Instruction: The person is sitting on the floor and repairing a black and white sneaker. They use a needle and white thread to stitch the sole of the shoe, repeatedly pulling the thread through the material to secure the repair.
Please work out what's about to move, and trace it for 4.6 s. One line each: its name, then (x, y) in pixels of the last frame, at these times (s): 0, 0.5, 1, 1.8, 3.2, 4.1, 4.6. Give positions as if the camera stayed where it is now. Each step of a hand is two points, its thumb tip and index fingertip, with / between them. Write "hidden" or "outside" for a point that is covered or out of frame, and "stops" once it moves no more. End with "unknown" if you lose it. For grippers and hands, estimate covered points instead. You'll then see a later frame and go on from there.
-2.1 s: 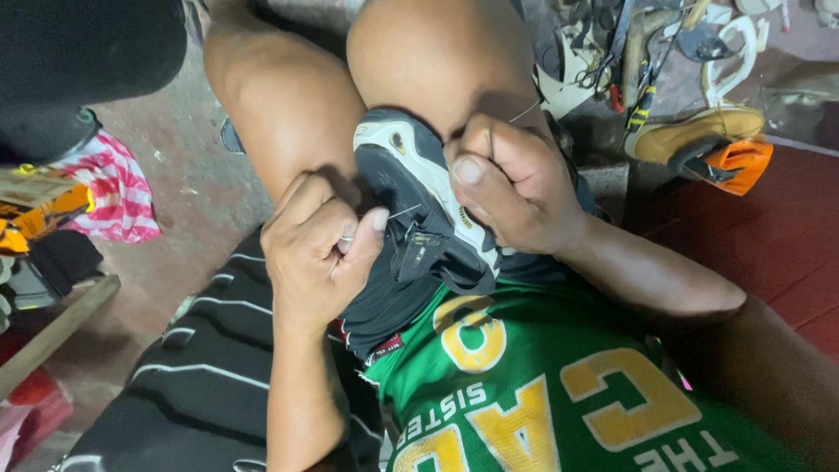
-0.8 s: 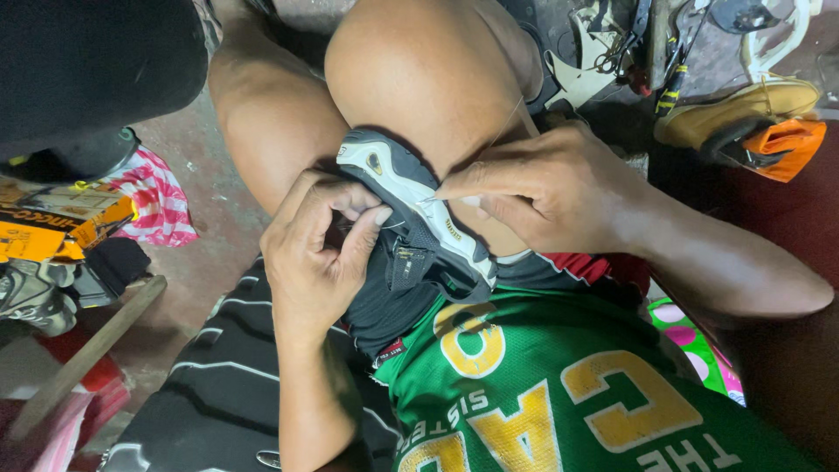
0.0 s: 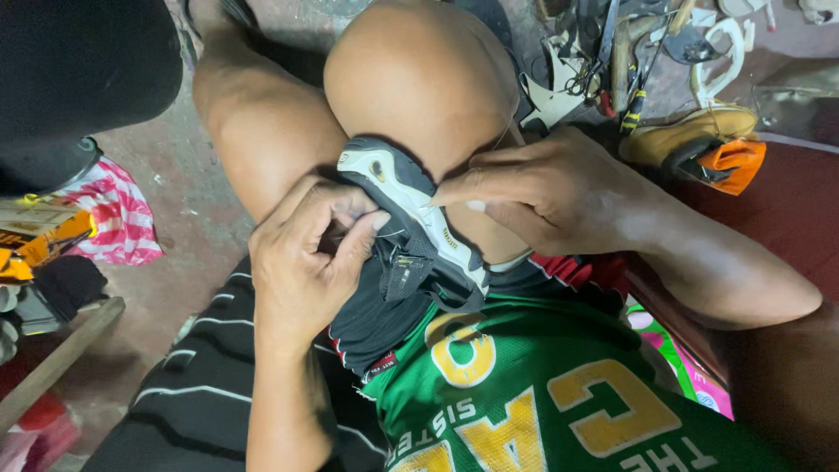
black and white shoe: (413, 220) (412, 216) (410, 225) (393, 238) (399, 221) (402, 218) (413, 213)
wooden-handled stitching awl: hidden hidden (490, 172) (449, 200) (456, 188) (475, 168) (483, 168)
white thread: (425, 206) (426, 203) (426, 203) hidden (366, 251) (373, 230) (392, 210)
left hand: (384, 209)/(359, 205) (383, 204)/(360, 198) (385, 214)/(363, 210) (368, 232)/(342, 222) (383, 227)/(370, 221) (378, 224)/(374, 219) (399, 224)/(382, 208)
right hand: (480, 203)/(437, 196) (489, 222)/(442, 193) (450, 200)/(463, 190) (410, 234)/(450, 209) (423, 206)/(442, 190) (443, 202)/(515, 165) (466, 193)/(523, 163)

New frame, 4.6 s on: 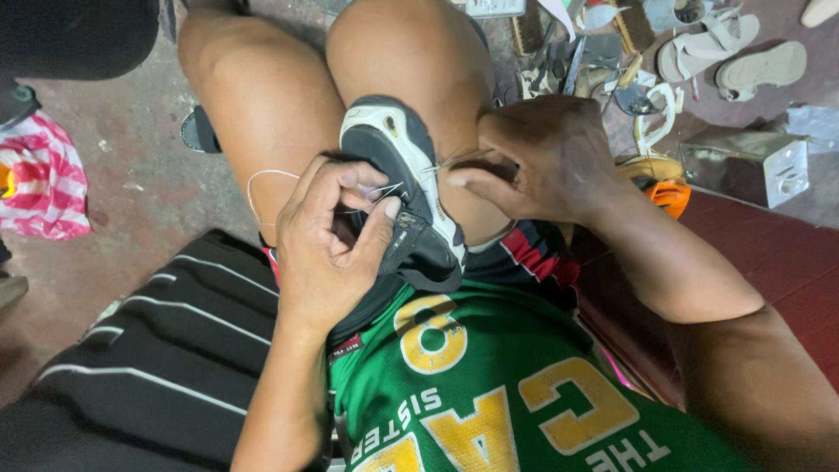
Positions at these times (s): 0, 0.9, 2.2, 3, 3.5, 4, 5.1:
black and white shoe: (406, 191) (412, 188) (425, 191) (432, 188) stops
wooden-handled stitching awl: (475, 160) (470, 161) (456, 197) (478, 184) (467, 177) (475, 174) (473, 181)
white thread: (383, 190) (388, 195) (389, 195) (278, 166) (276, 164) (282, 165) (277, 156)
left hand: (391, 201)/(377, 181) (427, 216)/(381, 178) (434, 213)/(386, 180) (441, 197)/(432, 156) (429, 184)/(424, 163) (435, 185)/(437, 146) (427, 180)/(430, 165)
right hand: (455, 183)/(512, 159) (492, 178)/(500, 167) (456, 213)/(486, 198) (504, 184)/(498, 179) (493, 176)/(479, 182) (497, 174)/(468, 165) (474, 180)/(457, 167)

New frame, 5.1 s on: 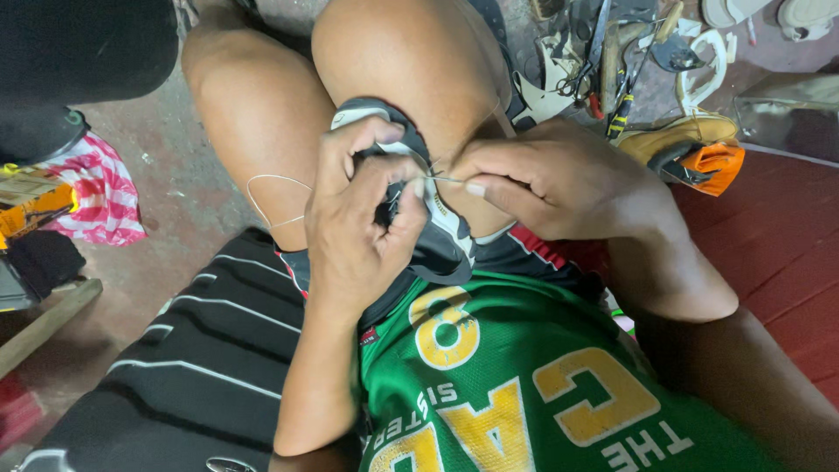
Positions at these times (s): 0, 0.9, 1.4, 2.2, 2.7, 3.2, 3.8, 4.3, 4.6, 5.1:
black and white shoe: (409, 191) (403, 193) (407, 193) (406, 198) (398, 196) (405, 200) (393, 203) (393, 203) (401, 201) (408, 198)
wooden-handled stitching awl: (456, 182) (446, 185) (450, 184) (456, 194) (444, 193) (433, 191) (473, 188) (508, 175) (470, 190) (467, 151)
white thread: (262, 178) (258, 185) (265, 181) (267, 183) (260, 186) (269, 186) (371, 204) (374, 199) (372, 198) (416, 180)
left hand: (408, 186)/(408, 172) (412, 179)/(405, 168) (414, 185)/(409, 161) (420, 192)/(414, 177) (411, 196)/(406, 177) (412, 186)/(404, 174) (341, 194)/(329, 164) (361, 205)/(340, 198) (381, 193)/(367, 178) (413, 186)/(402, 168)
right hand: (456, 182)/(439, 170) (447, 192)/(438, 198) (461, 192)/(452, 209) (473, 204)/(450, 194) (462, 197)/(439, 210) (438, 192)/(428, 189) (439, 198)/(444, 145) (476, 170)/(481, 141) (430, 185)/(433, 175) (436, 166)/(445, 160)

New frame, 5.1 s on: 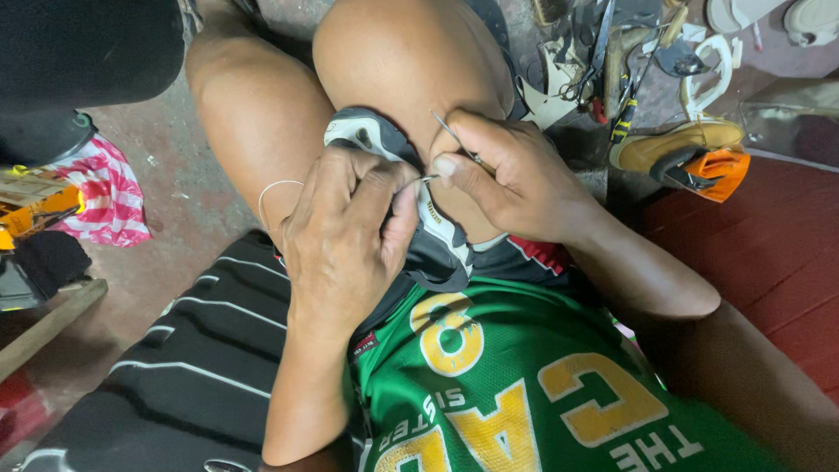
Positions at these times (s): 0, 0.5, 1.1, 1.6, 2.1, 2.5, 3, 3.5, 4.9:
wooden-handled stitching awl: (469, 153) (472, 163) (475, 160) (469, 165) (468, 165) (466, 168) (454, 188) (471, 192) hidden
white thread: (417, 181) (415, 178) (411, 173) (407, 176) (406, 178) (412, 179) (405, 192) (396, 191) (416, 184)
left hand: (415, 187)/(403, 169) (419, 187)/(409, 165) (394, 180)/(386, 167) (400, 178)/(389, 168) (401, 180)/(387, 169) (420, 187)/(404, 161) (392, 199)/(388, 203) (365, 190)/(360, 211) (451, 228)/(389, 102)
right hand: (438, 168)/(447, 161) (434, 175)/(441, 167) (431, 168)/(438, 164) (429, 173)/(435, 165) (433, 183)/(436, 172) (431, 180)/(439, 168) (425, 187)/(432, 182) (449, 206)/(463, 190) (463, 163)/(469, 148)

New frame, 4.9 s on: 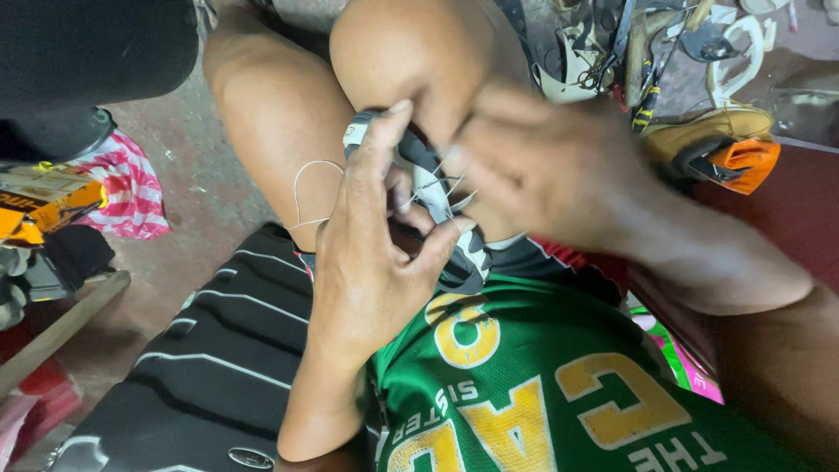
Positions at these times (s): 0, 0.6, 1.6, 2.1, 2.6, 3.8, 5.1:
black and white shoe: (422, 199) (425, 212) (405, 202) (408, 201) (414, 204) (409, 209) (432, 193)
wooden-handled stitching awl: hidden hidden (454, 202) (500, 198) (487, 179) (513, 184) (618, 155)
white thread: (425, 189) (434, 191) (360, 215) (353, 199) (377, 202) (378, 206) (499, 170)
left hand: (461, 232)/(395, 108) (458, 220)/(376, 96) (301, 209)/(290, 271) (267, 230)/(275, 244) (377, 218)/(344, 201) (391, 212)/(358, 191) (377, 167)/(380, 129)
right hand: (472, 166)/(478, 151) (572, 159)/(555, 115) (406, 234)/(411, 162) (472, 254)/(470, 130) (451, 231)/(462, 157) (483, 183)/(488, 211) (628, 146)/(618, 167)

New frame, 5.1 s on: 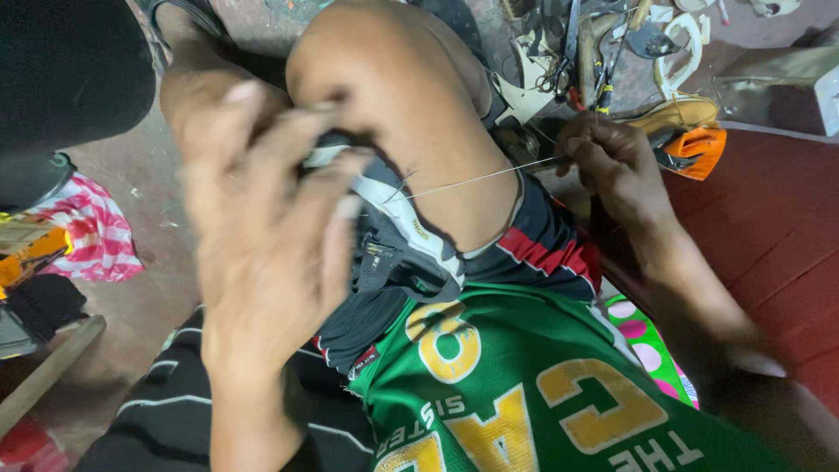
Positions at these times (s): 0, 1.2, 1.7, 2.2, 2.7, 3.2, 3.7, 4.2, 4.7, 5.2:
black and white shoe: (391, 220) (369, 224) (363, 234) (340, 253) (348, 248) (344, 258) (328, 276) (323, 285) (327, 281) (330, 281)
white thread: (459, 182) (391, 213) (385, 230) (377, 253) (385, 242) (268, 178) (236, 207) (230, 219) stops
large black-handled scissors: (566, 55) (556, 50) (550, 52) (556, 54) (552, 50) (577, 13) (463, 318) (409, 348) (403, 341) (414, 336)
left hand: (333, 203)/(330, 166) (349, 238)/(329, 236) (342, 257)/(319, 256) (292, 291)/(286, 286) (315, 291)/(304, 282) (314, 298)/(306, 294) (292, 315)/(295, 311) (301, 333)/(301, 327) (306, 331)/(306, 323) (305, 328)/(313, 324)
right hand: (574, 145)/(569, 165) (511, 71)/(563, 43) (530, 66)/(537, 72) (517, 79)/(530, 78) (515, 74)/(528, 80) (592, 40)/(598, 75) (571, 328)/(516, 286) (532, 344)/(505, 321) (511, 344)/(533, 327) (517, 331)/(537, 321)

